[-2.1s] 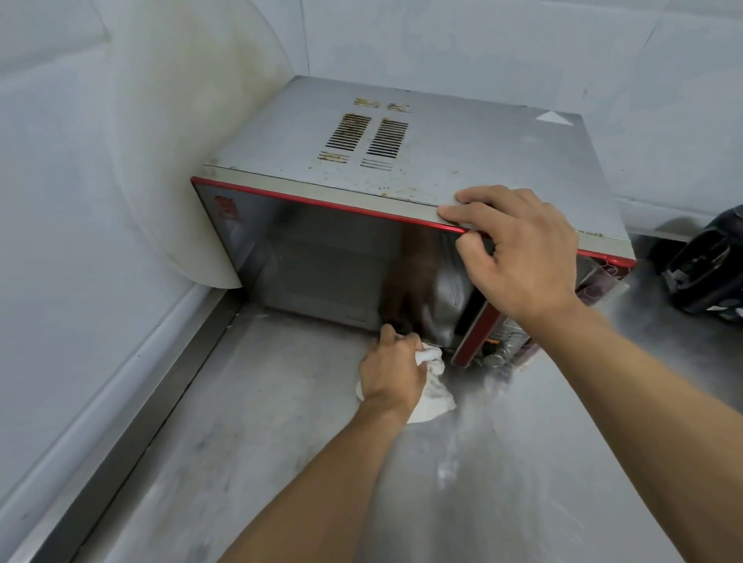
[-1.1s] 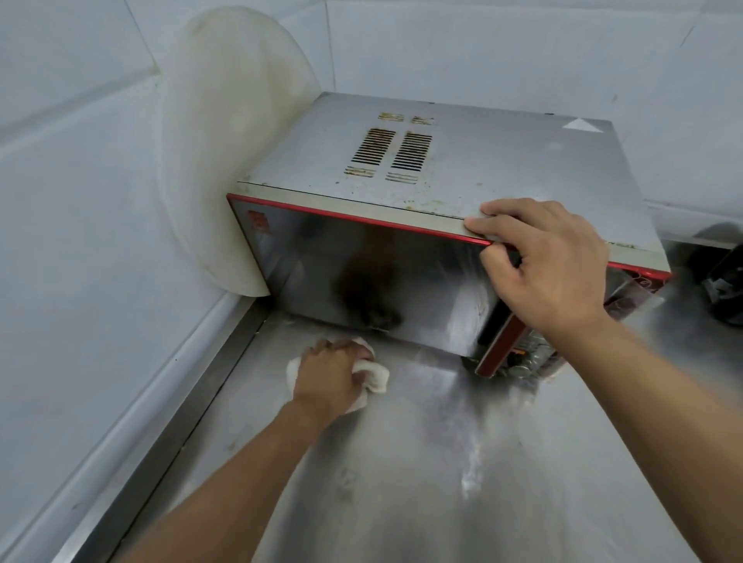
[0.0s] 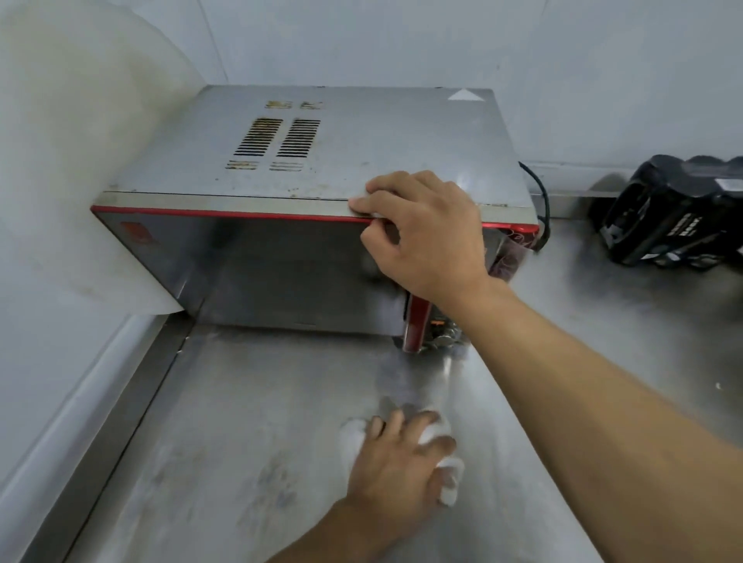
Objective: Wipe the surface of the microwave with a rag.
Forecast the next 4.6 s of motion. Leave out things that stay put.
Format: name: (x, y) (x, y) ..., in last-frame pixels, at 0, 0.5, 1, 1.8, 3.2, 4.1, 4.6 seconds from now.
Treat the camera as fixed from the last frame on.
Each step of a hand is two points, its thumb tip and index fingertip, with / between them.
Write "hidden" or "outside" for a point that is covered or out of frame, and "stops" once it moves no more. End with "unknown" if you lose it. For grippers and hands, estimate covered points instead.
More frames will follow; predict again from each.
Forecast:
white rag: (425, 453) (415, 465) (425, 420) (493, 408) (477, 308) (491, 320) (469, 274)
left hand: (442, 478)/(449, 447) (398, 423)/(402, 407) (512, 244)/(548, 218) (535, 249)/(533, 232) (527, 252)/(517, 236) (523, 253)/(516, 238) (530, 250)/(513, 238)
right hand: (374, 218)/(360, 207) (398, 495)/(423, 449) (402, 475)/(427, 426) (496, 459)/(497, 404) (481, 278)/(473, 262) (494, 321)/(481, 294) (476, 270)/(476, 254)

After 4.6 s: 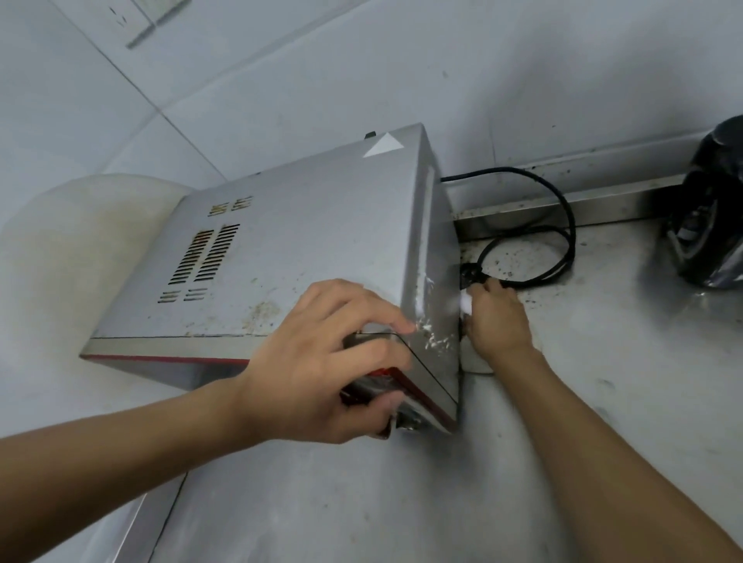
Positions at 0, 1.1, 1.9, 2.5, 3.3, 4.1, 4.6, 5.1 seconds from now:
white rag: (469, 323) (436, 352) (442, 336) (440, 320) (457, 415) (440, 400) (437, 338) (441, 304)
right hand: (475, 317)/(476, 295) (437, 373)/(420, 334) (440, 350)/(427, 337) (438, 328)/(426, 318) (449, 397)/(444, 396) (447, 405)/(435, 381) (450, 339)/(431, 312) (447, 295)/(429, 271)

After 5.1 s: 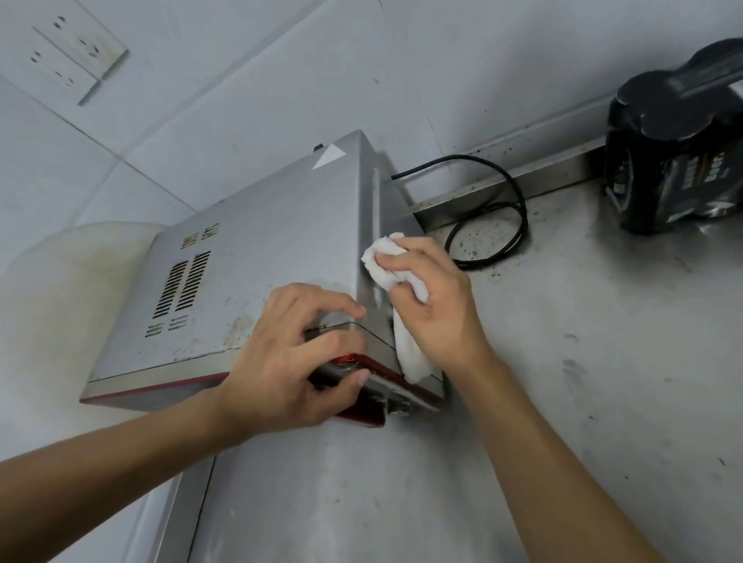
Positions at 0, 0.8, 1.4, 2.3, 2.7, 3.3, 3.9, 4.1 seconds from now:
white rag: (399, 290) (410, 342) (422, 323) (403, 282) (418, 306) (377, 268) (404, 333) (426, 362)
right hand: (403, 281)/(384, 262) (410, 338)/(392, 321) (430, 320)/(412, 303) (396, 289)/(393, 281) (409, 319)/(411, 312) (378, 279)/(375, 274) (393, 352)/(393, 341) (420, 365)/(416, 362)

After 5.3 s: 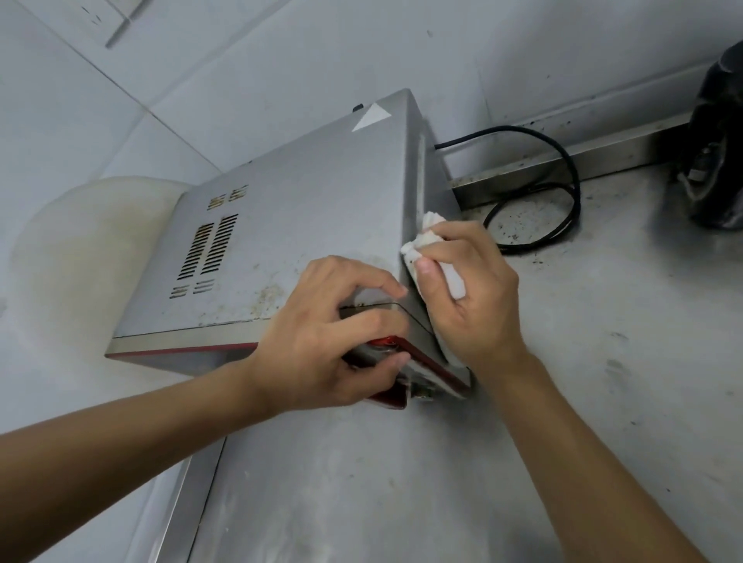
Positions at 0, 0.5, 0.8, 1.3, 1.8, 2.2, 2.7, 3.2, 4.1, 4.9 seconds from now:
white rag: (434, 261) (442, 223) (462, 256) (428, 225) (430, 213) (428, 203) (437, 193) (447, 246) (456, 250) (471, 336)
left hand: (408, 340)/(396, 324) (406, 345)/(400, 324) (408, 345)/(402, 325) (410, 341)/(402, 323) (409, 345)/(403, 324) (411, 344)/(404, 326) (415, 339)/(401, 337) (414, 342)/(399, 339) (408, 343)/(405, 325) (409, 343)/(404, 328)
right hand: (430, 248)/(425, 249) (439, 213)/(437, 221) (453, 233)/(455, 249) (407, 204)/(412, 224) (407, 201)/(414, 218) (413, 187)/(416, 200) (415, 138)/(424, 155) (439, 240)/(437, 254) (446, 205)/(452, 224) (465, 275)/(466, 288)

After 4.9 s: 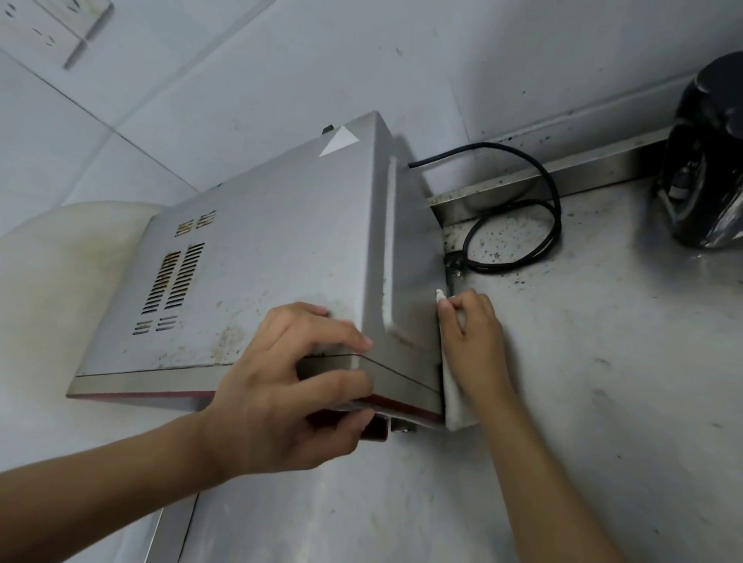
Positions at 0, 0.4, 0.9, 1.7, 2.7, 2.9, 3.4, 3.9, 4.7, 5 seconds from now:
white rag: (450, 366) (449, 376) (451, 347) (432, 292) (439, 283) (427, 248) (419, 241) (418, 227) (420, 219) (441, 261)
left hand: (373, 395)/(367, 379) (373, 395)/(367, 377) (373, 398)/(367, 376) (372, 395)/(367, 376) (375, 397)/(367, 378) (374, 393)/(365, 376) (374, 392)/(367, 374) (374, 391)/(366, 378) (374, 381)/(365, 383) (368, 363)/(365, 372)
right hand: (443, 301)/(445, 315) (444, 310)/(448, 329) (444, 277)/(448, 301) (422, 285)/(420, 283) (428, 253)/(433, 273) (413, 223)/(419, 240) (406, 182)/(417, 206) (401, 157)/(413, 183) (405, 143)/(416, 169) (433, 191)/(441, 217)

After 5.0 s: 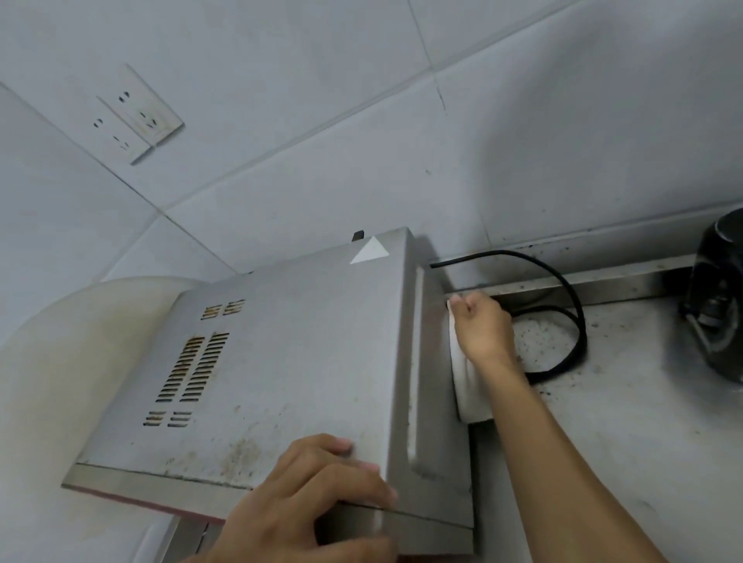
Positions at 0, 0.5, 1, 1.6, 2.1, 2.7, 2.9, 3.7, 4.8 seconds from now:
white rag: (462, 366) (456, 369) (455, 429) (438, 458) (435, 447) (460, 473) (444, 505) (463, 527) outside
left hand: (394, 530)/(390, 540) (392, 537)/(388, 548) (397, 557)/(385, 548) (396, 561)/(388, 540) (395, 556)/(387, 536) (396, 555)/(390, 535) (395, 556)/(390, 533) (397, 559)/(390, 534) (395, 545)/(380, 515)
right hand: (456, 294)/(463, 320) (446, 352)/(443, 361) (450, 441)/(449, 435) (428, 483)/(433, 491) (440, 468)/(442, 476) (467, 474)/(467, 492) (453, 514)/(451, 536) (467, 528)/(467, 546) outside/(434, 545)

